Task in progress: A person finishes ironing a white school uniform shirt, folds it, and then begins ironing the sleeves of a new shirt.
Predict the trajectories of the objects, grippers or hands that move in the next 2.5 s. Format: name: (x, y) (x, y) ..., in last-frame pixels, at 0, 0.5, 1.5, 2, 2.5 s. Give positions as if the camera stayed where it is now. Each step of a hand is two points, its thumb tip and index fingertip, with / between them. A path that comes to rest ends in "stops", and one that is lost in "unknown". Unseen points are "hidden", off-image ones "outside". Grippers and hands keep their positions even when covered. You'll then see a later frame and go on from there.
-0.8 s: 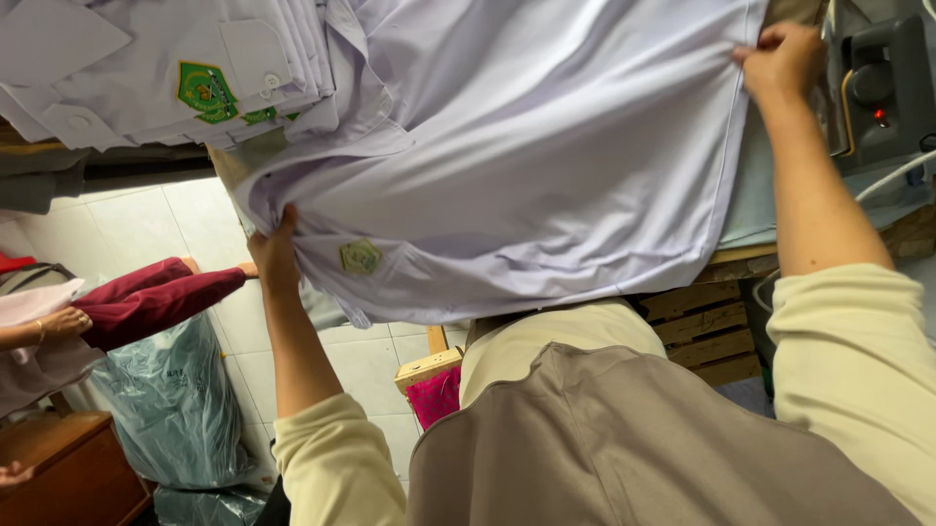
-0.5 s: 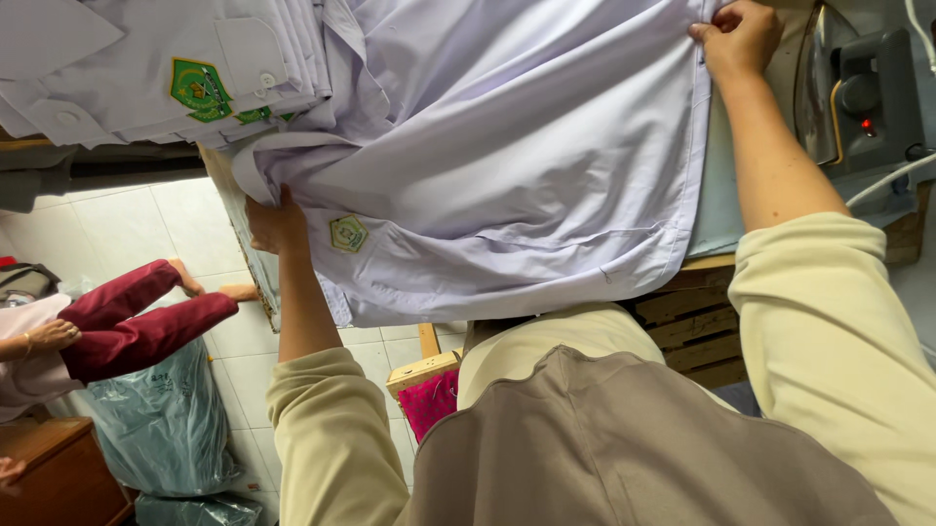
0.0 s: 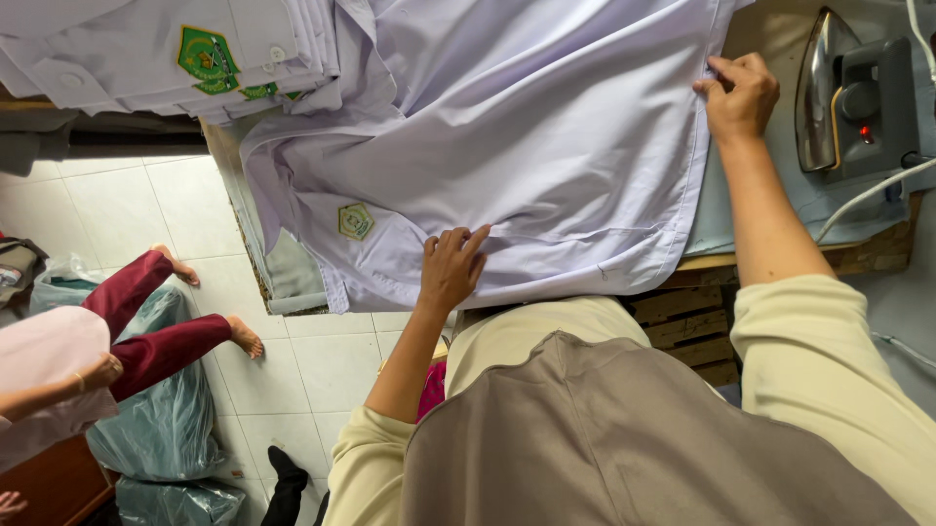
white school uniform shirt with badge: (500, 146) (502, 159) (503, 170) (499, 169) (503, 180)
left hand: (483, 263)/(487, 237) (504, 281)/(513, 257) (476, 244)/(464, 218) (453, 225)/(442, 228) (600, 307)/(616, 289)
right hand: (693, 80)/(707, 55) (715, 105)/(720, 103) (700, 320)/(715, 327) (683, 256)/(691, 262) (615, 258)/(633, 249)

